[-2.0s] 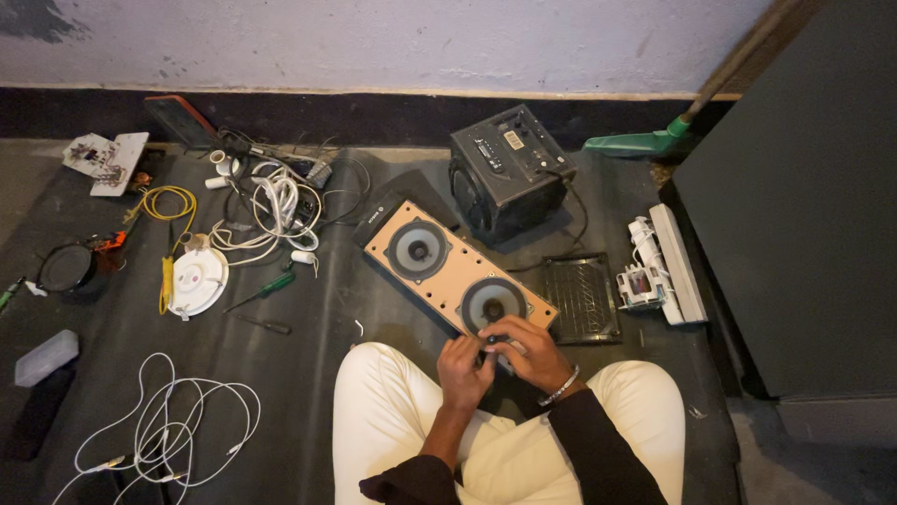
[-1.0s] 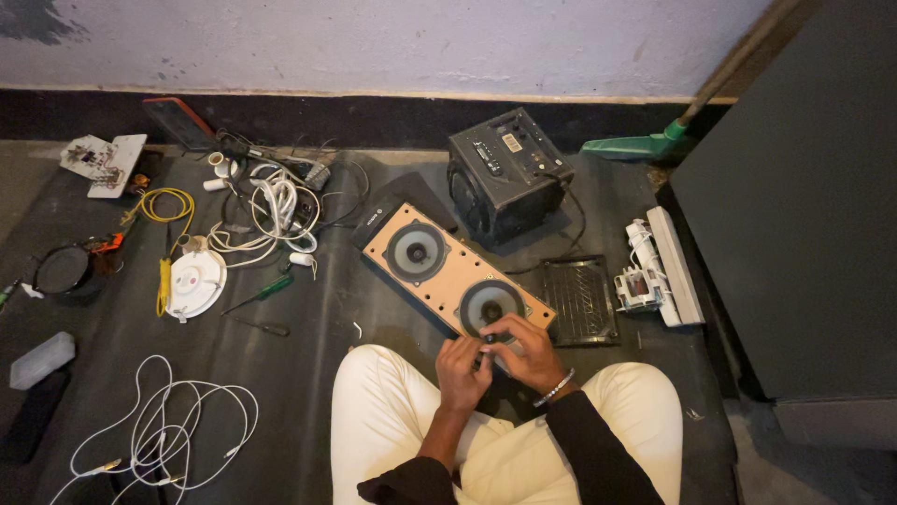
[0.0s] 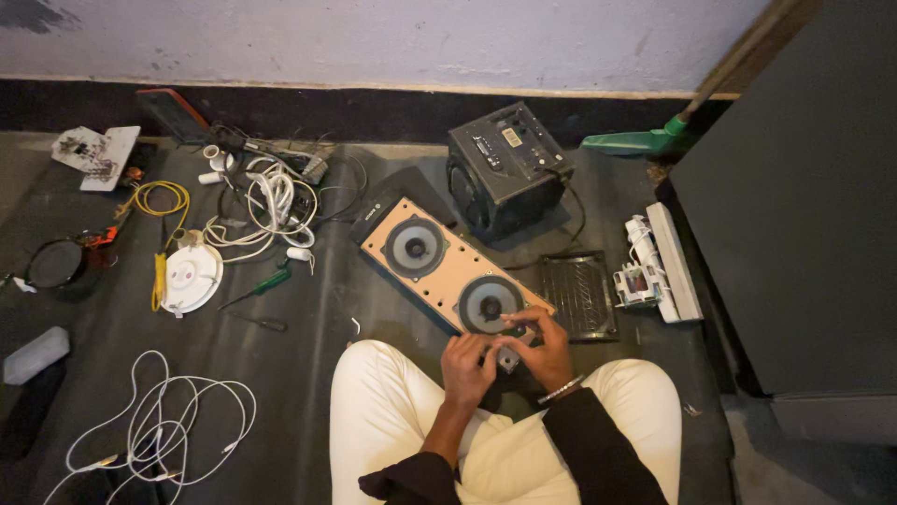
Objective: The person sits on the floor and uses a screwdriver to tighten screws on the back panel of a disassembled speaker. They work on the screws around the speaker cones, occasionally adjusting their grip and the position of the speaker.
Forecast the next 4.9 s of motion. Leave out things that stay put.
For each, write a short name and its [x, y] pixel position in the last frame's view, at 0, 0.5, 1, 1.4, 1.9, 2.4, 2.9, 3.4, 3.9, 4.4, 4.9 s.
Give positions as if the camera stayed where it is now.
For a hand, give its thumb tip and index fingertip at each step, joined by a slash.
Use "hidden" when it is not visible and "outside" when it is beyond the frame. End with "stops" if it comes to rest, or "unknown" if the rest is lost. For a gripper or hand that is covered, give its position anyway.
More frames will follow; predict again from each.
green-handled screwdriver: [516, 331] [532, 315] [524, 318] [525, 318] [525, 318] [528, 313] [527, 315] [526, 317] [529, 314] [546, 300] [552, 296]
left hand: [496, 345]/[495, 343] [423, 317]/[421, 309] [452, 355]/[448, 347] [450, 359]/[447, 358] [449, 337]/[440, 334] [475, 332]/[479, 320] [478, 328]/[480, 324] [480, 332]/[484, 325] [489, 336]/[490, 331] [516, 310]/[523, 304] [530, 302]/[533, 295]
right hand: [498, 338]/[512, 319] [521, 319]/[531, 296] [513, 325]/[522, 300] [516, 324]/[525, 300] [515, 324]/[526, 300] [523, 317]/[533, 300] [523, 318]/[533, 302] [519, 320]/[534, 307] [525, 317]/[533, 294] [550, 309]/[560, 286] [555, 303]/[561, 281]

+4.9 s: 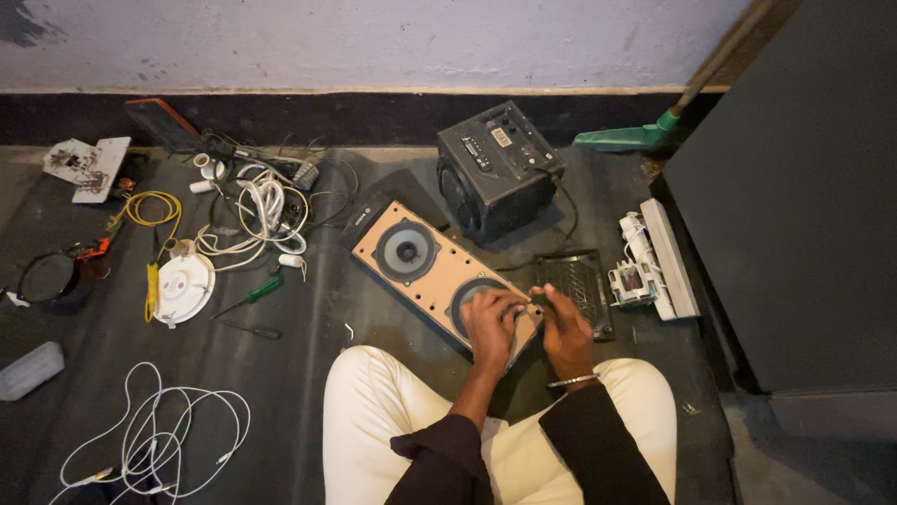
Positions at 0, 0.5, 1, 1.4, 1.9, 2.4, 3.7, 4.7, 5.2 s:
green-handled screwdriver: [540, 300] [532, 297] [523, 302] [522, 301] [529, 298] [527, 298] [522, 299] [517, 297] [516, 305]
right hand: [544, 308]/[548, 285] [540, 307]/[538, 282] [528, 314]/[520, 290] [529, 311]/[521, 287] [531, 300]/[537, 277] [534, 305]/[534, 284] [530, 311]/[521, 292] [520, 308]/[520, 294] [517, 310]/[517, 297]

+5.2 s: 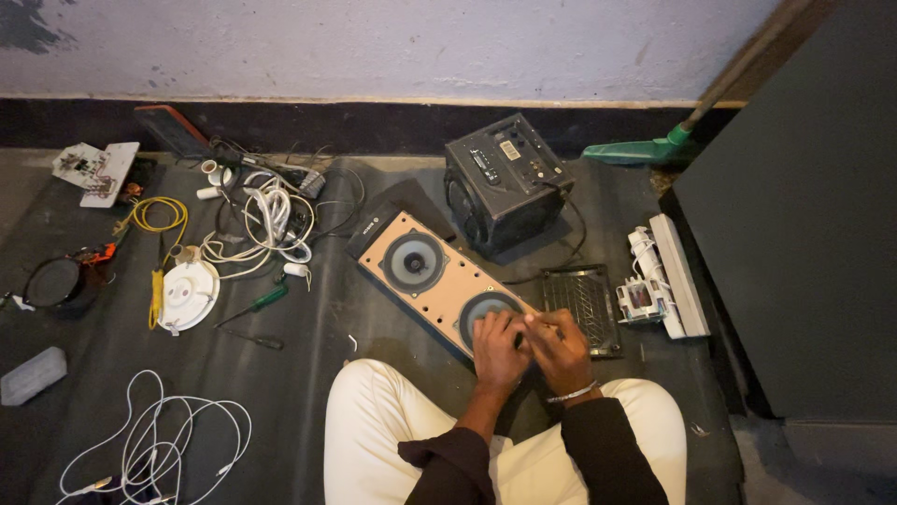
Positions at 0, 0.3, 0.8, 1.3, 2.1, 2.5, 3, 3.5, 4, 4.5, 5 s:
right hand: [527, 327]/[528, 315] [530, 330]/[526, 311] [535, 326]/[530, 307] [531, 331]/[527, 314] [535, 319]/[547, 308] [536, 324]/[543, 309] [534, 334]/[524, 309] [539, 327]/[536, 309] [535, 322]/[534, 304] [536, 319]/[545, 304] [540, 320]/[543, 306]

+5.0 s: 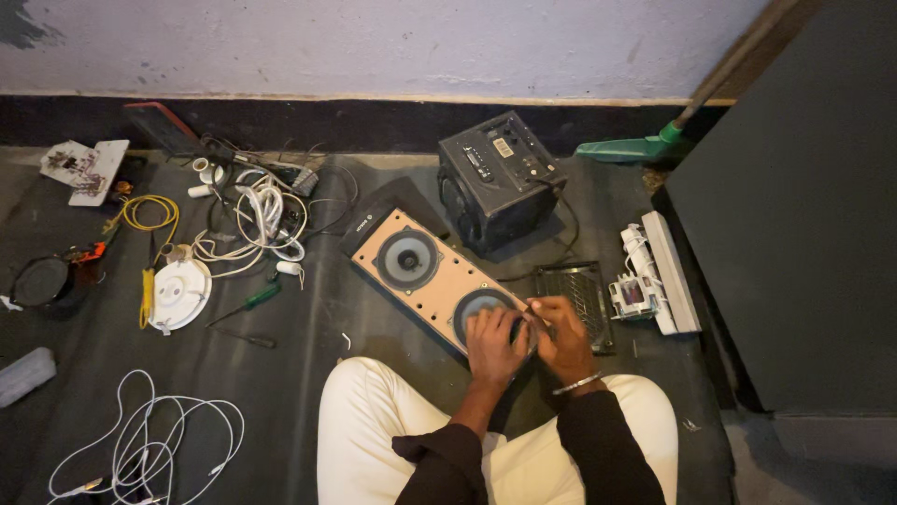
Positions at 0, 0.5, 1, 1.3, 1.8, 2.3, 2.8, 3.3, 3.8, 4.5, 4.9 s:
right hand: [533, 317]/[537, 303] [542, 314]/[547, 298] [546, 319]/[544, 297] [543, 317]/[545, 297] [528, 322]/[531, 302] [533, 322]/[530, 303] [533, 321]/[533, 304] [537, 318]/[556, 304] [526, 318]/[528, 304] [534, 315]/[537, 301] [532, 314]/[535, 297]

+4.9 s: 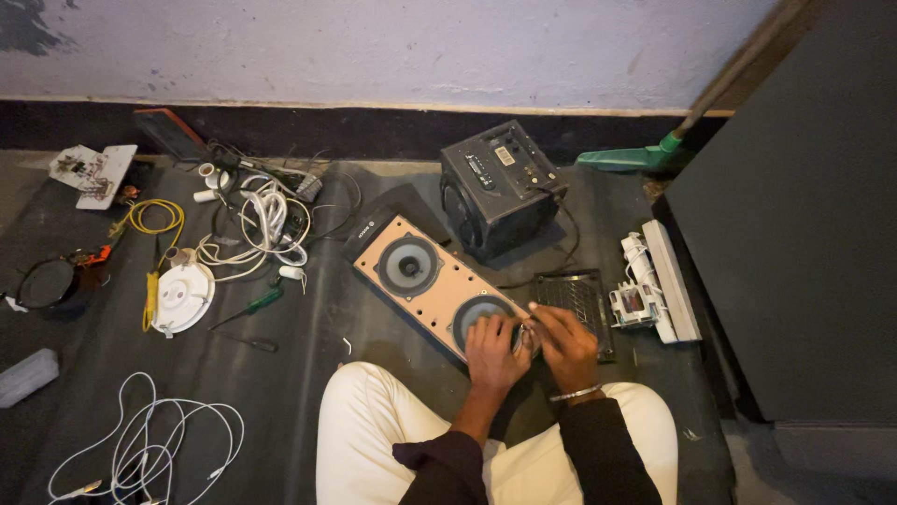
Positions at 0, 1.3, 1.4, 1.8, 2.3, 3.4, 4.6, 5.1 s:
left hand: [526, 335]/[518, 320] [529, 334]/[520, 319] [529, 333]/[520, 321] [525, 337]/[518, 319] [526, 336]/[519, 319] [527, 334]/[519, 322] [442, 357]/[438, 350] [455, 383]/[452, 384]
right hand: [533, 320]/[535, 303] [535, 319]/[548, 305] [535, 321]/[545, 303] [536, 330]/[527, 311] [539, 335]/[527, 311] [546, 324]/[562, 308] [516, 333]/[555, 300] [516, 334]/[552, 299]

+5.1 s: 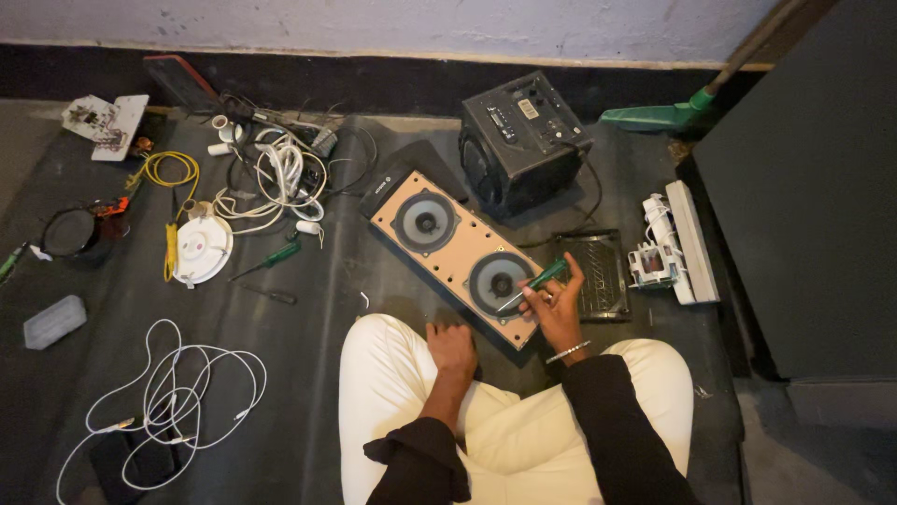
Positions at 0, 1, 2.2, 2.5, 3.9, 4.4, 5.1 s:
green-handled screwdriver: [537, 282] [539, 283] [535, 286] [538, 283] [530, 228] stops
left hand: [466, 338]/[463, 338] [476, 312]/[477, 307] [483, 305]/[484, 296] [485, 300]/[488, 295] [491, 245]/[492, 239] stops
right hand: [529, 289]/[566, 256] [529, 291]/[567, 260] [521, 295]/[561, 267] [521, 292]/[560, 267] [523, 239]/[555, 207] [523, 239]/[564, 210] [523, 241]/[563, 215]

